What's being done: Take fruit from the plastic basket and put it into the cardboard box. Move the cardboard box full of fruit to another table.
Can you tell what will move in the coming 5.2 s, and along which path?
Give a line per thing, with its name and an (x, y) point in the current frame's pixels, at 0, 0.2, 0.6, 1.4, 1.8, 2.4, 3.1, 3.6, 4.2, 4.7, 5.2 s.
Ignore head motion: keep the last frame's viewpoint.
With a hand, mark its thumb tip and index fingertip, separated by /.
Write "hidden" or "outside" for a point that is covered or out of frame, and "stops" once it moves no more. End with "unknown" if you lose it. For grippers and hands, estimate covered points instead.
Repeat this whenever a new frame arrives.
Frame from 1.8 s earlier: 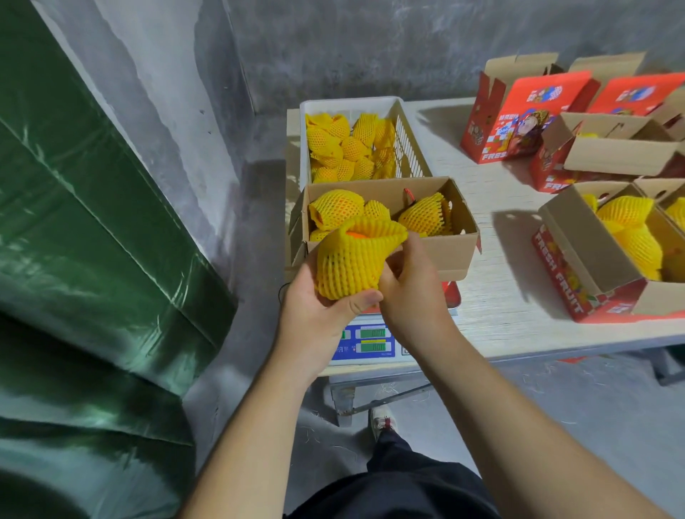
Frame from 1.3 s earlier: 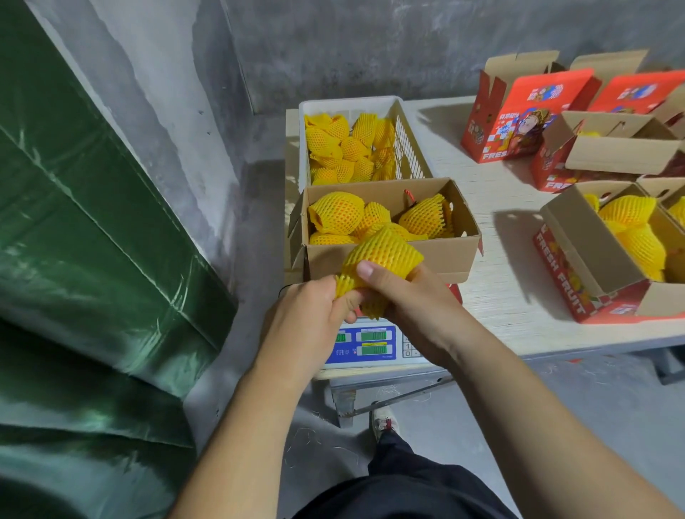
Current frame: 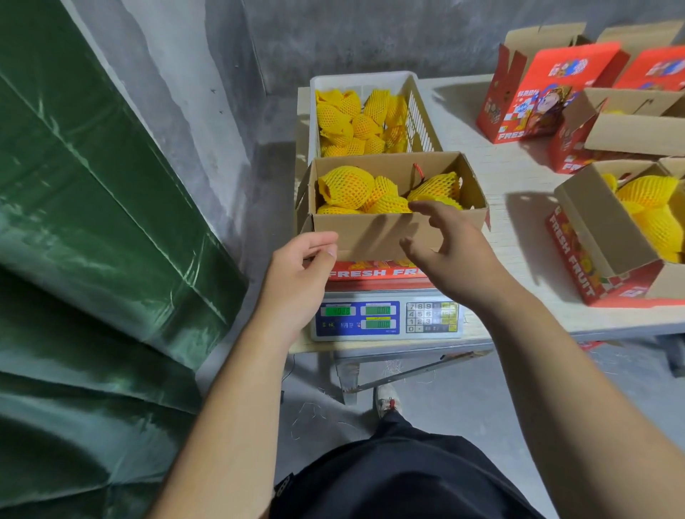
red cardboard fruit box: (392, 216) (392, 216) (403, 191) (445, 180) (567, 195) (576, 210) (550, 224) (575, 227) (557, 199) stops
red cardboard fruit box: (621, 131) (621, 131) (621, 131) (621, 131) (621, 131) (621, 131) (621, 131) (621, 131) (621, 131) (634, 131) (638, 145)
fruit in yellow foam net: (387, 207) (387, 207) (393, 207) (438, 205) (557, 209) (545, 212) (533, 218) (558, 217) hidden hidden hidden
left hand: (328, 241)/(335, 225) (328, 228)/(337, 212) (333, 184)/(335, 173) (360, 154)/(367, 155) (504, 129)/(536, 124) (521, 211)/(522, 169) (526, 220)/(517, 206) (542, 218)/(529, 197) (613, 161)/(597, 156) (625, 156)/(595, 178) (623, 159)/(596, 179)
right hand: (404, 236)/(411, 200) (417, 222)/(419, 192) (456, 174)/(458, 147) (530, 195)/(517, 195) (658, 252)/(656, 234) (593, 259)/(611, 241) (608, 244)/(583, 235) (607, 213)/(601, 188) (641, 161)/(640, 145) (665, 148)/(667, 140) (674, 153)/(682, 149)

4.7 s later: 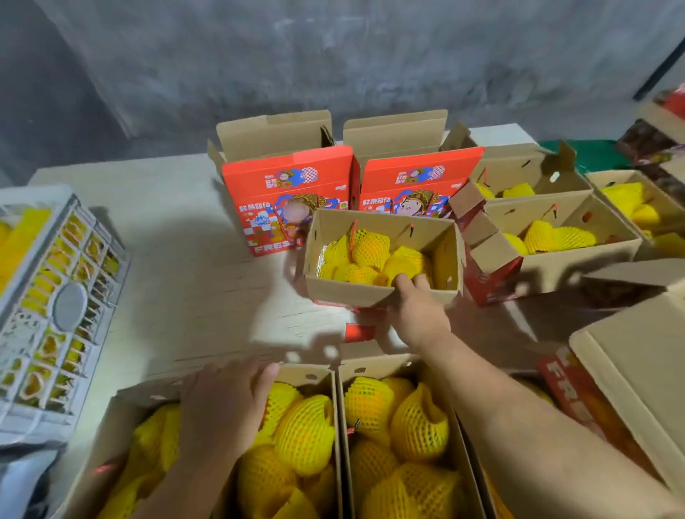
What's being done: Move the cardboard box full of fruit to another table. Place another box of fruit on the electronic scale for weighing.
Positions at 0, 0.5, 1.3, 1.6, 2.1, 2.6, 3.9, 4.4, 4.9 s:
red cardboard fruit box: (383, 260) (377, 288) (376, 297) (373, 295) (328, 253) (80, 385) outside outside outside
left hand: (275, 368)/(265, 383) (275, 370)/(263, 386) (315, 301)/(309, 287) (305, 303)/(311, 283) (224, 305)/(238, 259) outside outside unknown
right hand: (393, 306)/(397, 294) (396, 321)/(404, 316) (448, 313)/(447, 292) (453, 313)/(442, 285) (445, 291)/(440, 243) (206, 434)/(180, 365) outside unknown

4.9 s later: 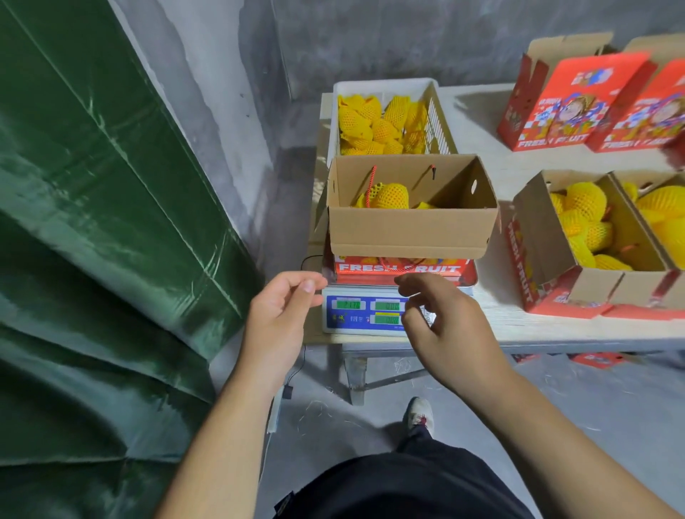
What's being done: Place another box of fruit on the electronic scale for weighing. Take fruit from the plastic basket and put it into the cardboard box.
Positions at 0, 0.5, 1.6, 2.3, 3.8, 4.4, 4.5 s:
fruit in yellow foam net: hidden hidden (419, 160) (419, 168) (375, 157) stops
left hand: (307, 282)/(323, 276) (348, 261)/(361, 257) (369, 159)/(371, 165) (370, 153)/(372, 158) (372, 165)/(365, 142) stops
right hand: (413, 305)/(396, 283) (427, 283)/(413, 257) (420, 176)/(408, 177) (427, 198)/(408, 188) (350, 143)/(361, 121) (344, 133)/(348, 110) (342, 132)/(347, 108)

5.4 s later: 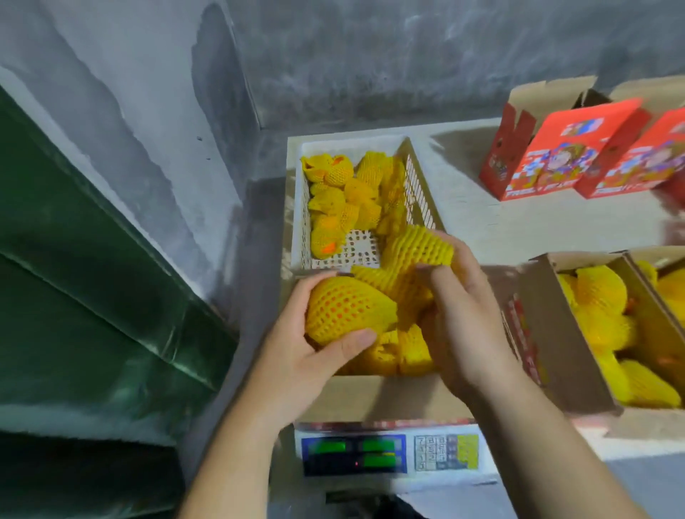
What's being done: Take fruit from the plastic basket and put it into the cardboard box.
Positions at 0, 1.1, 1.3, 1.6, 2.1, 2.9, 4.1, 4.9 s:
fruit in yellow foam net: (348, 310) (290, 380) stops
fruit in yellow foam net: (412, 265) (361, 357) (367, 355) (363, 356) (362, 344) (442, 313) stops
fruit in yellow foam net: (325, 242) (325, 242) (325, 242) (325, 242) (325, 242) (325, 242) hidden (319, 256)
left hand: (373, 336)/(341, 271) (350, 444)/(334, 359) (358, 440)/(349, 376) (385, 455)/(358, 374) (356, 416)/(342, 362) (320, 382)/(322, 359) (352, 230)/(359, 228) (316, 254)/(333, 241)
right hand: (419, 274)/(417, 233) (380, 393)/(353, 367) (390, 398)/(363, 394) (381, 403)/(358, 411) (371, 402)/(375, 369) (405, 380)/(403, 331) (381, 222)/(374, 209) (397, 259)/(385, 238)

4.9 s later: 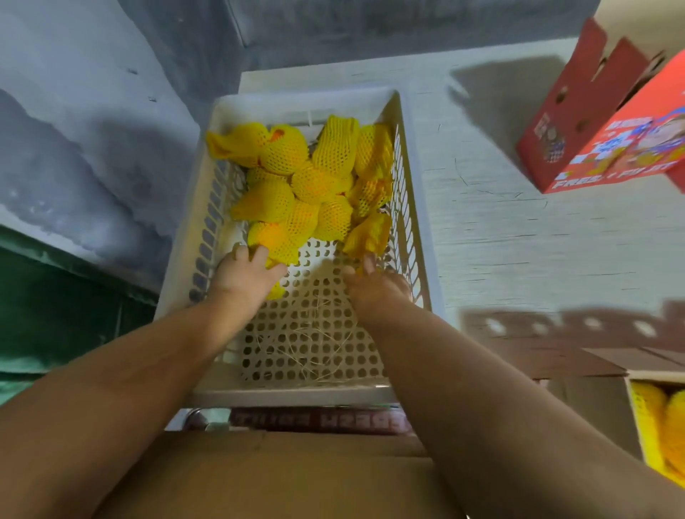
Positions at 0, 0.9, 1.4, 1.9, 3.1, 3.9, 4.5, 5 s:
fruit in yellow foam net: (262, 278) (107, 481) outside outside outside outside hidden hidden
fruit in yellow foam net: (369, 273) (248, 444) outside outside outside outside hidden hidden
fruit in yellow foam net: (367, 235) (367, 235) (367, 235) (367, 235) (367, 235) (367, 235) (365, 235) (326, 239)
left hand: (242, 295)/(274, 267) outside unknown
right hand: (364, 307)/(352, 267) outside unknown

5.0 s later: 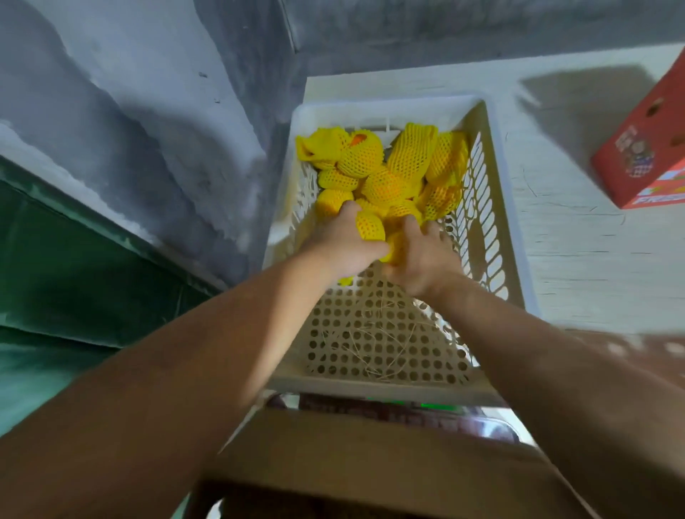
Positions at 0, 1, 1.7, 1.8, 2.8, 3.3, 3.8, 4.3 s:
fruit in yellow foam net: (359, 230) outside hidden hidden outside outside stops
fruit in yellow foam net: (399, 242) hidden outside outside hidden hidden hidden hidden

